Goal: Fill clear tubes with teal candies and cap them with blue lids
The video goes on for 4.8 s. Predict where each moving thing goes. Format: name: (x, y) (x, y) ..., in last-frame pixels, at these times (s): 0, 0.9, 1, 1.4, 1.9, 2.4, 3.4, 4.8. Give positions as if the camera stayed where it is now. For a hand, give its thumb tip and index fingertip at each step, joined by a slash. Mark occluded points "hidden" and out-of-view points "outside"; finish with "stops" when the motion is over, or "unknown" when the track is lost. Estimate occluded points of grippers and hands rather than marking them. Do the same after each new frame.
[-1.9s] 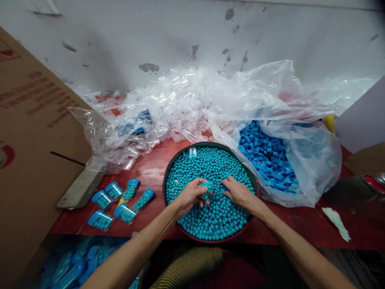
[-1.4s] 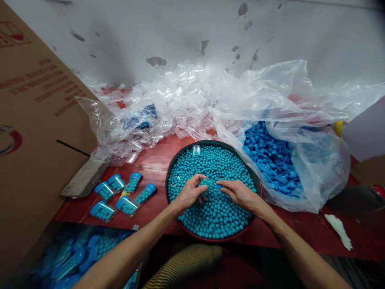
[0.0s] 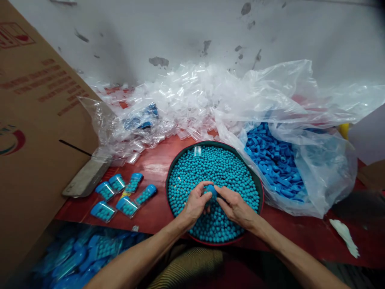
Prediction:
clear candy tube: (210, 200) (212, 202) (212, 203) (208, 197) (131, 191) stops
blue lid: (211, 191) (212, 188) (212, 189) (207, 184) hidden hidden (140, 185) (140, 185)
clear candy tube: (197, 151) (197, 151) (197, 151) (197, 151) (197, 151) (196, 154) hidden (213, 191)
left hand: (214, 192)/(213, 184) (217, 191)/(216, 184) (218, 192)/(216, 187) (211, 188)/(211, 183) (161, 166)/(165, 159) (196, 159)/(196, 160) unknown
right hand: (219, 197)/(211, 191) (208, 208)/(212, 180) (208, 209)/(214, 182) (202, 211)/(210, 177) (215, 179)/(210, 174) (225, 193)/(219, 186) (233, 185)/(231, 183) (222, 195)/(218, 188)

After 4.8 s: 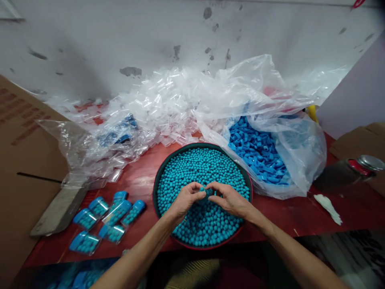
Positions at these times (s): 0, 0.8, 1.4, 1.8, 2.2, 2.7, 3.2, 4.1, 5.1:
clear candy tube: (203, 195) (201, 197) (194, 193) (197, 196) (185, 196) (174, 202) (177, 203) (184, 202) (185, 205)
blue lid: hidden (246, 157) (222, 173) (216, 174) (201, 195) (190, 202) (199, 188) (186, 191) (185, 192)
left hand: (207, 194)/(204, 192) (203, 192)/(198, 191) (199, 188)/(198, 187) (202, 193)/(200, 188) (190, 191)/(189, 186) (180, 194)/(180, 189) (183, 196)/(184, 191) (190, 197)/(190, 184) (190, 197)/(190, 183)
right hand: (212, 197)/(207, 190) (244, 162)/(244, 155) (221, 180)/(223, 178) (211, 177)/(213, 178) (219, 184)/(215, 186) (204, 198)/(198, 195) (216, 189)/(201, 187) (195, 194)/(190, 196) (189, 216)/(187, 184)

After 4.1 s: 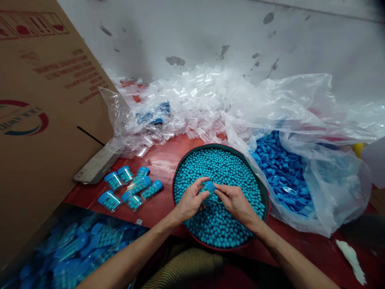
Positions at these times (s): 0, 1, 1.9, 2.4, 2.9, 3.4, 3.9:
clear candy tube: (139, 185) (139, 185) (139, 185) (130, 189) hidden hidden hidden
clear candy tube: (206, 195) (209, 198) (153, 181) (146, 195) hidden hidden hidden
blue lid: (209, 186) (209, 186) (157, 175) hidden hidden hidden hidden
filled tube with blue lid: (113, 181) (113, 181) (113, 181) (101, 186) hidden hidden hidden
filled tube with blue lid: (125, 174) (125, 174) (125, 174) (113, 176) hidden hidden hidden
filled tube with blue lid: (142, 173) (142, 173) (142, 173) (130, 175) hidden hidden hidden
filled tube with blue lid: (152, 190) (152, 190) (143, 190) (138, 190) hidden hidden hidden
filled tube with blue lid: (132, 200) (132, 200) (132, 200) (128, 208) hidden hidden hidden
filled tube with blue lid: (109, 201) (109, 201) (109, 201) (108, 211) hidden hidden hidden
left hand: (210, 192)/(210, 180) (213, 193)/(214, 179) (160, 180)/(162, 170) (140, 178)/(143, 169) unknown
right hand: (216, 192)/(209, 192) (206, 209)/(210, 180) (202, 202)/(202, 178) (154, 188)/(149, 178) unknown

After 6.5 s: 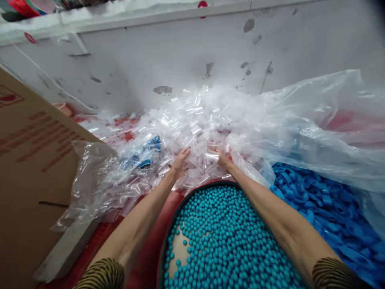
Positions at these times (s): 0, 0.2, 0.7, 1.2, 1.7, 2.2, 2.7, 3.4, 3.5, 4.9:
bunch of empty clear tubes: (200, 163) (198, 174) (199, 202) (205, 217) (198, 216) stops
clear candy tube: hidden hidden hidden hidden hidden (232, 264) (225, 279) outside outside outside
left hand: (190, 150)/(193, 148) (185, 163)/(185, 156) (196, 209)/(197, 191) (202, 231)/(207, 213) (207, 261)/(212, 237) (227, 281)/(240, 256) (228, 287)/(231, 268) outside/(208, 277) outside/(198, 283) outside

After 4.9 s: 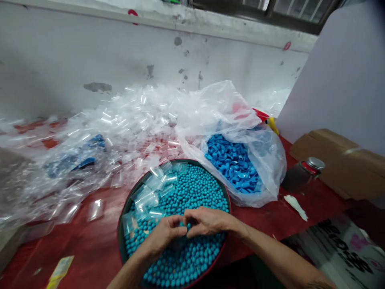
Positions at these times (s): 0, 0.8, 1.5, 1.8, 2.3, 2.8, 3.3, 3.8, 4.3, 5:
clear candy tube: (179, 237) (178, 225) (174, 223) (172, 225) (178, 221) (182, 220) (179, 224) (178, 228) (179, 230) (180, 236)
blue lid: hidden (221, 166) (210, 169) (198, 185) (186, 204) (190, 197) (180, 211) (180, 215) (179, 217) (177, 219)
left hand: (188, 230)/(189, 227) (181, 217)/(182, 213) (177, 214)/(179, 210) (175, 215)/(178, 210) (180, 211)/(181, 208) (180, 215)/(182, 210) (182, 222)/(179, 202) (181, 221)/(182, 206) (182, 222)/(183, 209) (179, 223)/(177, 207)
right hand: (189, 237)/(184, 229) (216, 169)/(214, 166) (208, 179)/(202, 179) (200, 188)/(199, 190) (189, 208)/(183, 200) (189, 202)/(186, 192) (186, 211)/(180, 206) (186, 216)/(178, 211) (186, 219)/(179, 218) (177, 248)/(175, 210)

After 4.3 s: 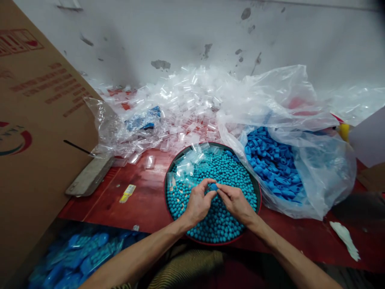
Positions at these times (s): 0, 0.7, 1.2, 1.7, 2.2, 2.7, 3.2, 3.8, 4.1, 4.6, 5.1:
clear candy tube: (211, 197) (212, 202) (214, 206) (148, 195) (129, 190) stops
blue lid: (212, 188) (211, 188) (212, 193) (156, 188) (138, 184) stops
clear candy tube: hidden hidden hidden hidden (194, 177) (218, 189) (229, 184) (221, 186) (213, 190) (213, 191) (214, 194)
blue lid: hidden hidden hidden hidden hidden hidden hidden hidden (236, 180) (220, 183) (216, 185)
left hand: (215, 192)/(217, 183) (214, 192)/(213, 179) (217, 194)/(215, 191) (161, 188)/(161, 183) (193, 184)/(196, 184) (217, 195)/(215, 190) (234, 184)/(232, 183) (225, 184)/(227, 175) (221, 188)/(220, 188) (220, 192)/(218, 185) (217, 193)/(216, 178)
right hand: (219, 191)/(212, 188) (209, 209)/(210, 181) (208, 216)/(212, 188) (211, 202)/(207, 188) (223, 192)/(218, 187) (234, 159)/(229, 157) (233, 166)/(232, 168) (242, 178)/(235, 170) (233, 182)/(233, 181) (220, 187)/(215, 178) (222, 188)/(217, 185)

